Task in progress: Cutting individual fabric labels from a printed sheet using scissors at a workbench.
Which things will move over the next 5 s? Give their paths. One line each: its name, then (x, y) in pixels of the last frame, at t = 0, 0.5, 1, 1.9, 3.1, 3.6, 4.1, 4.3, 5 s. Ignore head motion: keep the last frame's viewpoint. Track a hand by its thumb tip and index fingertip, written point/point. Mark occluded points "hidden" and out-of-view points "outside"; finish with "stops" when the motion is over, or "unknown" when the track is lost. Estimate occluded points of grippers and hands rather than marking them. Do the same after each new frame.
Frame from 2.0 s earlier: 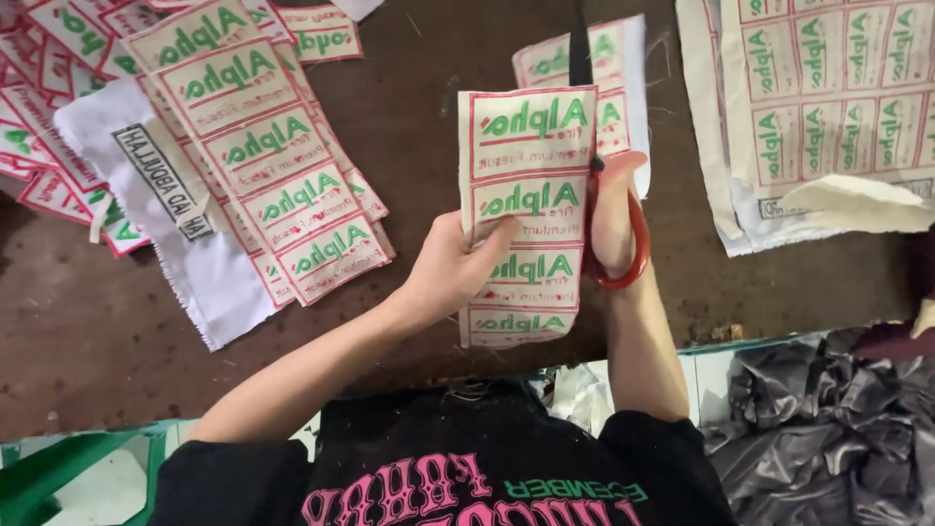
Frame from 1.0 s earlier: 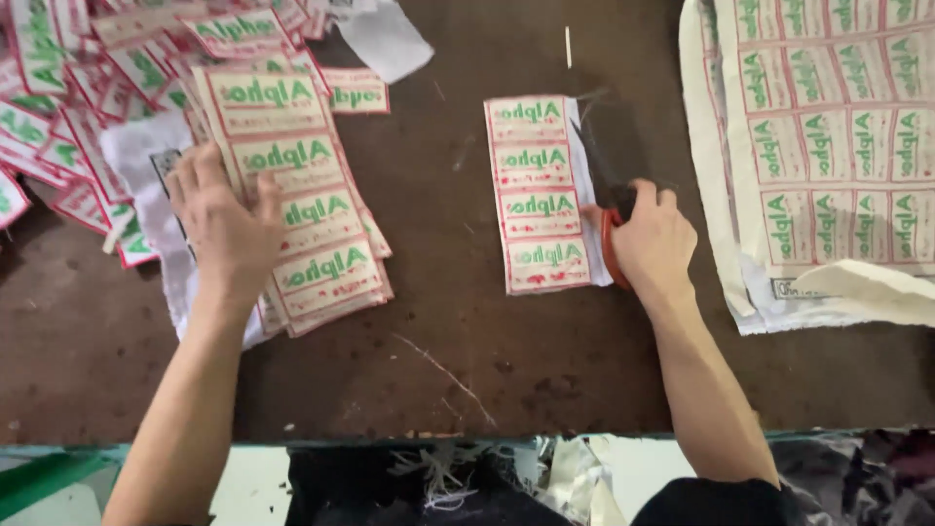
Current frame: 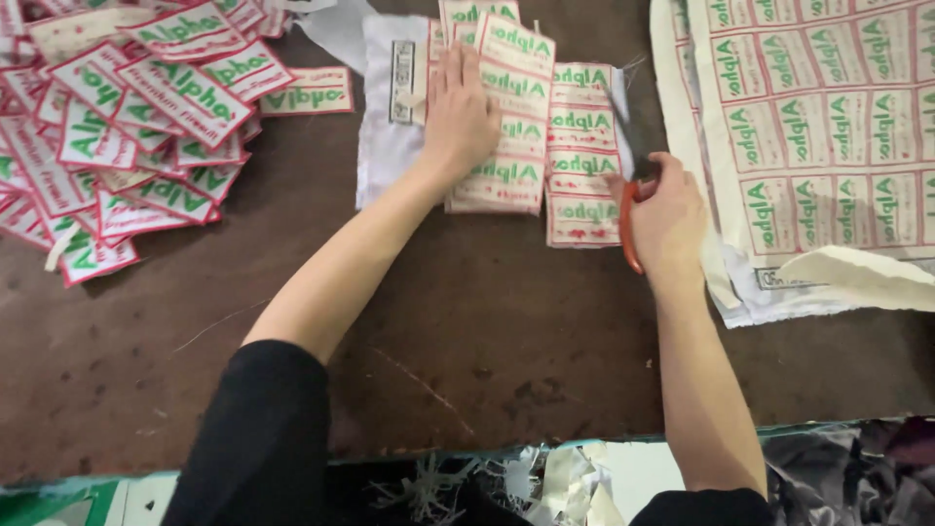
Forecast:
red-handled scissors: (636, 168) (625, 161) (652, 157) (641, 191) (561, 367) (486, 354) (471, 353) (492, 364) (484, 360)
strip of four labels: (504, 117) (463, 139) stops
stack of label strips with white cloth: (431, 110) (409, 99) (409, 99) (409, 99) (409, 99) hidden hidden hidden hidden
label strip with white margin: (587, 155) (587, 155) (606, 124) (333, 248) (350, 213) (340, 211) (354, 211) (360, 209) (353, 224)
left hand: (492, 98)/(469, 45) (562, 222)/(553, 188) (582, 146)/(564, 135) (380, 303)/(411, 277) (380, 300)/(385, 272) (392, 293)/(394, 276) (392, 285)/(398, 256) (391, 280)/(397, 250) (377, 277)/(389, 249)
right hand: (611, 178)/(650, 159) (600, 171)/(640, 150) (622, 164)/(668, 145) (625, 164)/(668, 136) (596, 371)/(536, 387) (520, 358)/(486, 405) (513, 370)/(479, 414) (505, 386)/(495, 384) (512, 377)/(500, 423)

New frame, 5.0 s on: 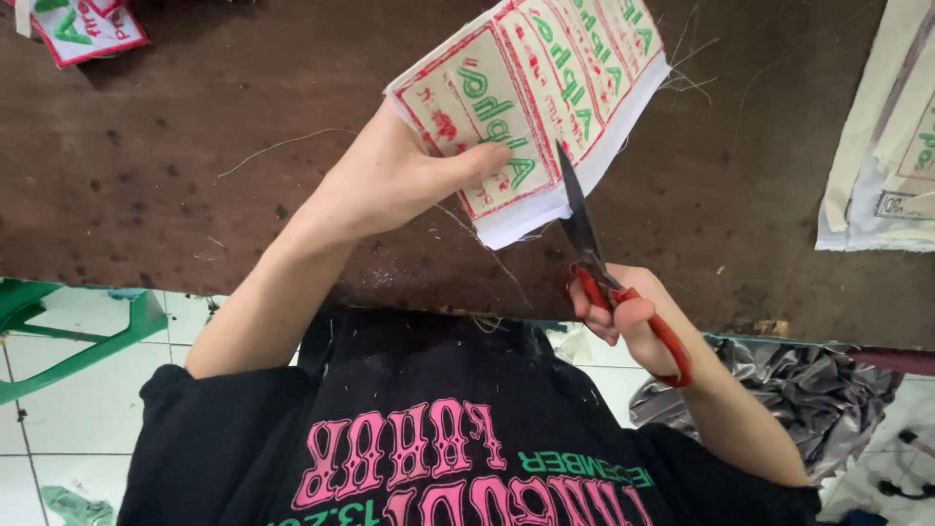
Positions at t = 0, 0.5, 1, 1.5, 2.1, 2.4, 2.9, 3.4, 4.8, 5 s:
red-handled scissors: (595, 266) (589, 270) (581, 268) (577, 267) (577, 269) (578, 270) (569, 264) (565, 250) (629, 239) (629, 231)
label strip with white margin: (532, 102) (541, 123) (543, 138) (546, 150) (561, 175) (572, 174) (587, 172) (587, 136) stops
single Alpha label: hidden hidden hidden hidden hidden hidden hidden (503, 250) (511, 272) (484, 295)
left hand: (507, 157)/(520, 113) (515, 176)/(538, 129) (524, 191)/(532, 153) (526, 207)/(541, 175) (538, 213)/(557, 181) (542, 220)/(563, 190) (541, 231)/(561, 206) (543, 250)/(565, 219) (513, 267)/(490, 283) (524, 281)/(472, 286)
right hand: (647, 311)/(582, 320) (637, 318)/(581, 323) (620, 314)/(562, 318) (607, 308)/(566, 324) (617, 308)/(573, 327) (610, 289)/(574, 319) (582, 301)/(542, 310) (586, 279)/(549, 298) (589, 282)/(544, 266) (547, 263)/(542, 268)

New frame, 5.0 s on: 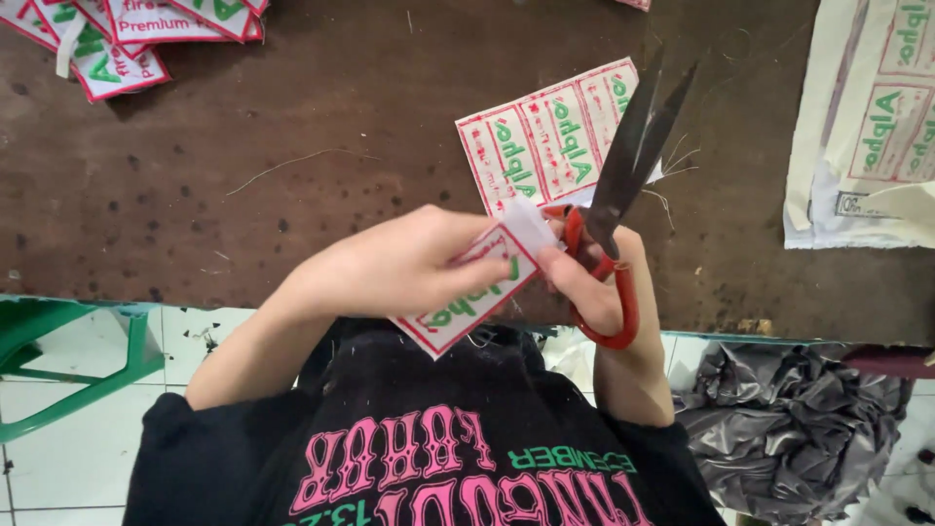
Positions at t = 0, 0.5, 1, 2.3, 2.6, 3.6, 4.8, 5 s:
red-handled scissors: (603, 222) (630, 190) (565, 294) (541, 268) (535, 261) (529, 251) (527, 240) (526, 236)
single Alpha label: (475, 285) (475, 223) (428, 188) (430, 209) (429, 209) (429, 220) (438, 214) (436, 213)
left hand: (510, 267)/(463, 274) (540, 277)/(551, 215) (495, 175)/(490, 239) (506, 184)/(499, 175) (499, 180)/(495, 174) (494, 177)/(503, 178) (509, 179)/(528, 191) (505, 176)/(525, 187)
right hand: (532, 256)/(528, 261) (554, 216)/(550, 231) (591, 348)/(525, 314) (570, 327)/(511, 302) (565, 318)/(518, 308) (561, 314)/(511, 306) (550, 306)/(487, 284) (562, 291)/(509, 304)

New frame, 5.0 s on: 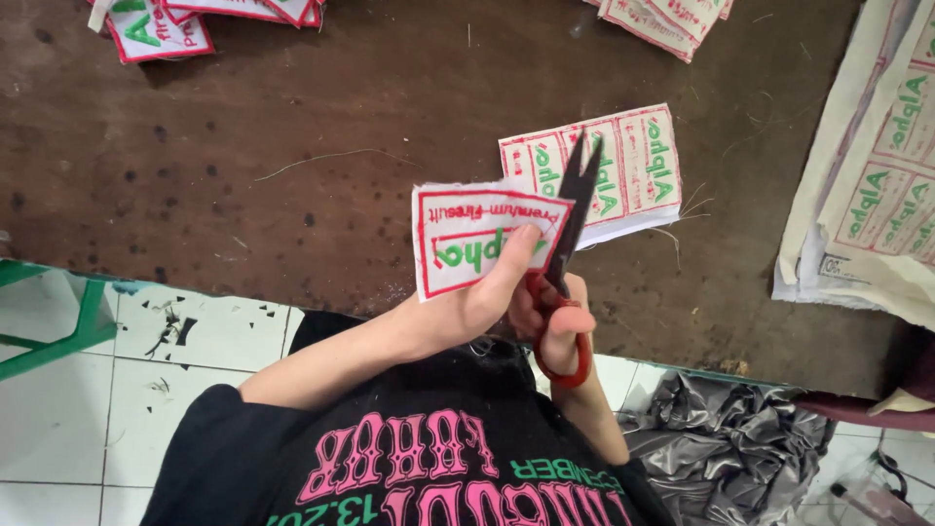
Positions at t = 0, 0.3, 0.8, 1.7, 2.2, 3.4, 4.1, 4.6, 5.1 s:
red-handled scissors: (560, 267) (587, 297) (563, 302) (553, 297) (552, 292) (562, 284) (564, 276) (561, 269) (626, 283)
single Alpha label: (486, 238) (447, 175) (489, 193) (493, 195) (502, 204) (523, 230) (515, 256) (515, 266) (503, 215)
left hand: (564, 214)/(576, 225) (505, 202)/(517, 233) (533, 233)/(532, 223) (535, 223)/(531, 235) (533, 224)/(538, 228) (553, 208)/(556, 188) (543, 231)/(538, 230) (536, 240)/(532, 236) (532, 220)/(528, 207)
right hand: (598, 329)/(528, 329) (604, 361)/(548, 317) (590, 355)/(563, 338) (572, 352)/(553, 338) (570, 350)/(548, 340) (580, 353)/(535, 337) (536, 296)/(526, 328) (539, 336)/(486, 303) (580, 344)/(644, 294)

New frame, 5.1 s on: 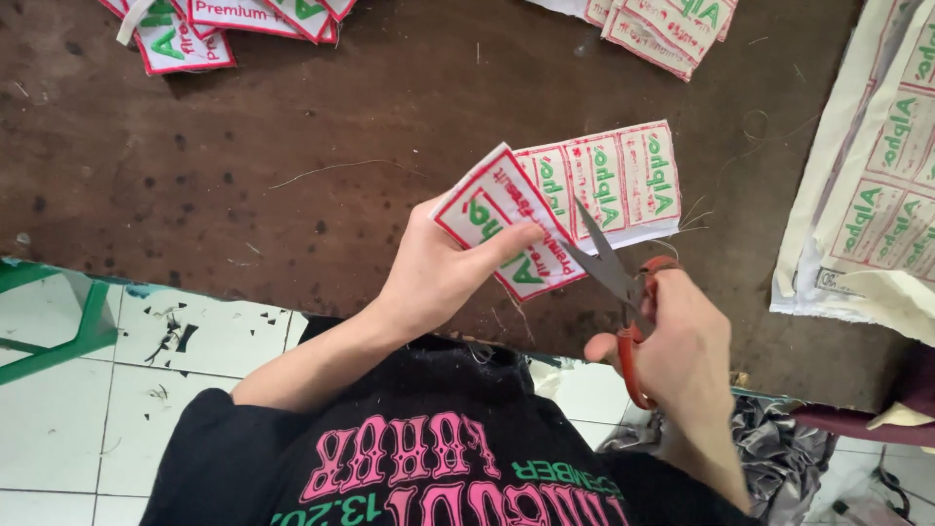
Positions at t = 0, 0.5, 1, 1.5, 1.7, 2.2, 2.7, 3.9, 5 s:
red-handled scissors: (628, 292) (630, 302) (621, 297) (615, 295) (608, 293) (603, 291) (620, 284) (601, 293) (573, 279)
single Alpha label: (511, 224) (511, 235) (506, 241) (504, 241) (504, 242) (517, 241) (507, 266) (495, 285) (485, 299)
left hand: (539, 229)/(536, 216) (547, 251)/(551, 226) (538, 255)/(543, 225) (537, 251)/(540, 221) (536, 257)/(543, 223) (539, 246)/(542, 214) (527, 250)/(558, 244) (510, 264)/(546, 283) (512, 267)/(496, 298)
right hand: (583, 351)/(645, 303) (575, 346)/(655, 312) (562, 345)/(641, 308) (559, 340)/(634, 311) (553, 336)/(630, 305) (564, 308)/(591, 330) (577, 336)/(649, 286) (564, 360)/(639, 304) (547, 363)/(600, 293)

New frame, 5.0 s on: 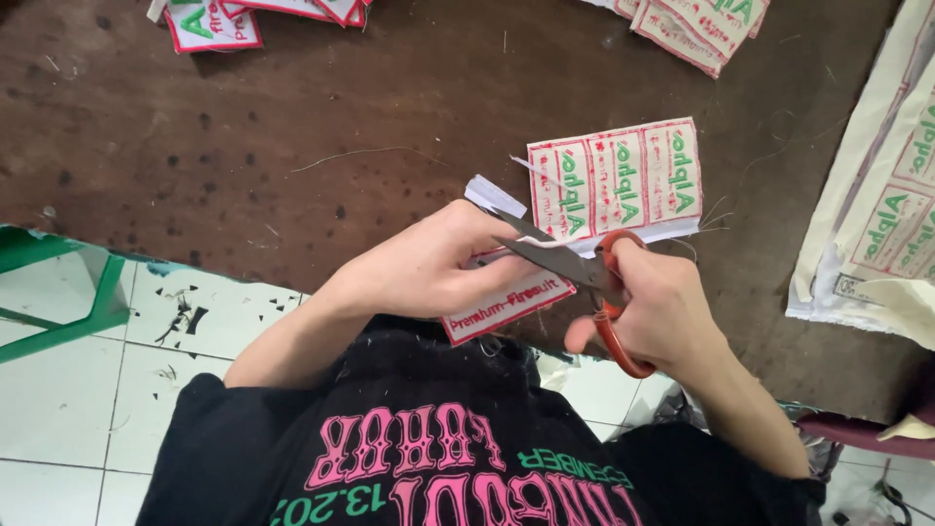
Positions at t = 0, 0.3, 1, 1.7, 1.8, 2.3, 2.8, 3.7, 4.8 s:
red-handled scissors: (592, 275) (589, 274) (581, 278) (663, 242) (640, 277) (639, 274) (638, 274) (696, 310) (616, 320)
label strip with white margin: (615, 183) (615, 183) (615, 183) (615, 183) (615, 183) (615, 183) (615, 183) (615, 183) (637, 163)
single Alpha label: (508, 289) (509, 296) (510, 308) (520, 216) (507, 190) (509, 181) (518, 184) hidden hidden
left hand: (537, 258)/(519, 289) (546, 261)/(525, 292) (548, 304)/(556, 279) (593, 240)/(598, 208) (559, 220)/(579, 225) (582, 230)/(581, 241) (597, 228)/(598, 242) unknown
right hand: (562, 358)/(618, 289) (555, 363)/(610, 287) (547, 281)/(567, 279) (599, 243)/(591, 241) (601, 303)/(602, 272) (597, 323)/(653, 294) (596, 338)/(647, 301) (690, 332)/(652, 344) (631, 344)/(586, 361)

